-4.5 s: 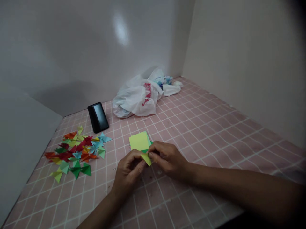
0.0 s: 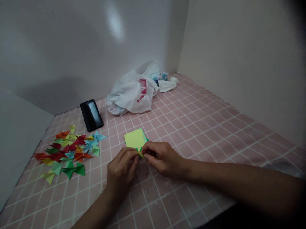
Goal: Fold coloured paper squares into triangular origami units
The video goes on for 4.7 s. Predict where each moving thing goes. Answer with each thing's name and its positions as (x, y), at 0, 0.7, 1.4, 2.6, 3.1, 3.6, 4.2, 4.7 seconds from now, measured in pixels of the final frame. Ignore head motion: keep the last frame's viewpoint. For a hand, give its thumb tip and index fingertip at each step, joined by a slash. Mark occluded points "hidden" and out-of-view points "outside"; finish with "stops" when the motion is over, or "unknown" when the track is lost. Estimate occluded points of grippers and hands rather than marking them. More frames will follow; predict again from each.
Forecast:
folded yellow origami paper: (140, 153) (140, 152) (146, 152) (141, 155) (140, 160) (143, 159) stops
left hand: (136, 155)/(140, 158) (138, 158)/(141, 160) (139, 160)/(146, 158) (136, 154)/(136, 152) (136, 154)/(135, 152) (137, 154)/(137, 153) (142, 154)/(140, 154) (143, 156)/(140, 157)
right hand: (146, 156)/(144, 159) (145, 157)/(143, 160) (146, 151)/(148, 150) (143, 147)/(146, 151) (141, 155)/(144, 155) (141, 156)/(144, 154) (142, 156)/(145, 156) (142, 156)/(146, 158)

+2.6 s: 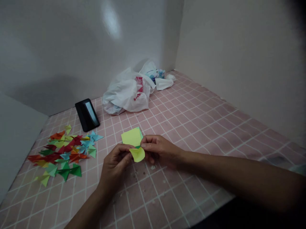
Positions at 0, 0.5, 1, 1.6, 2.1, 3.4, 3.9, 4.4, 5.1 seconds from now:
folded yellow origami paper: (138, 154) (137, 159) (140, 158) (140, 159) (141, 161) (140, 163) (140, 164) (141, 165) (142, 166)
left hand: (133, 153)/(133, 151) (133, 153)/(132, 151) (134, 153)/(134, 152) (139, 153)/(136, 153) (140, 155)/(137, 156) (139, 154)/(137, 158) (139, 155)/(139, 158) (141, 156)/(140, 158) (142, 157)/(140, 160)
right hand: (140, 146)/(143, 150) (137, 154)/(141, 153) (138, 155)/(141, 153) (139, 155)/(142, 155) (139, 155)/(143, 157) (138, 156)/(143, 156) (139, 156)/(144, 158) stops

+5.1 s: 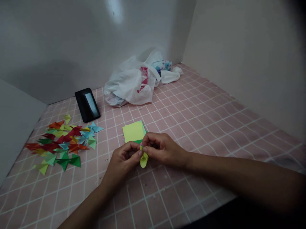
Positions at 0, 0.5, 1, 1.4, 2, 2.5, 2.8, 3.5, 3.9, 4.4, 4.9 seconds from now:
folded yellow origami paper: (144, 160) (146, 163) (139, 151) (135, 146) (141, 143) (143, 151) (143, 151) (139, 149) stops
left hand: (145, 150)/(142, 153) (147, 153)/(144, 157) (139, 147)/(137, 148) (132, 145)/(129, 144) (140, 150)/(136, 147) (142, 148)/(142, 147) (143, 149)/(142, 144) (140, 146)/(136, 146) (139, 145)/(138, 145) (141, 147)/(138, 147) (142, 146)/(139, 148)
right hand: (143, 150)/(145, 152) (141, 152)/(145, 152) (139, 148)/(143, 147) (136, 160)/(147, 158) (146, 143)/(150, 149) (145, 146)/(146, 151) (144, 147)/(146, 151) (141, 149)/(143, 146) (139, 145)/(143, 145) stops

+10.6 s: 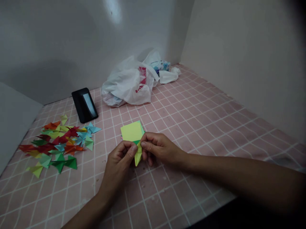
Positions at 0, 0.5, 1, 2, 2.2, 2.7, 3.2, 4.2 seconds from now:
folded yellow origami paper: (138, 154) (139, 155) (139, 157) (139, 158) (139, 159) (139, 159) (139, 160) (137, 161)

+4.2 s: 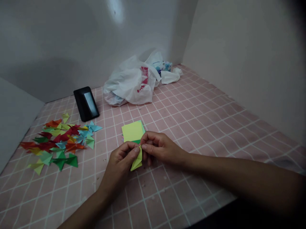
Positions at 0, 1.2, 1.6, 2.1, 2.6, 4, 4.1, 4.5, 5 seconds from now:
folded yellow origami paper: (138, 160) (139, 161) (139, 161) (140, 162) (140, 162) (141, 156) (141, 156) (140, 153) (140, 152)
left hand: (141, 148)/(141, 154) (141, 149)/(142, 153) (141, 148)/(142, 153) (142, 150)/(143, 154) (143, 148)/(143, 155) (145, 152)/(139, 146) (146, 152)/(138, 145) (145, 153)/(137, 143) (137, 146)/(135, 142)
right hand: (139, 147)/(143, 148) (140, 147)/(143, 148) (139, 148)/(143, 149) (140, 150)/(143, 149) (140, 148)/(143, 149) (138, 151)/(143, 150) (139, 153)/(145, 154) (140, 152)/(143, 153) (142, 148)/(144, 149)

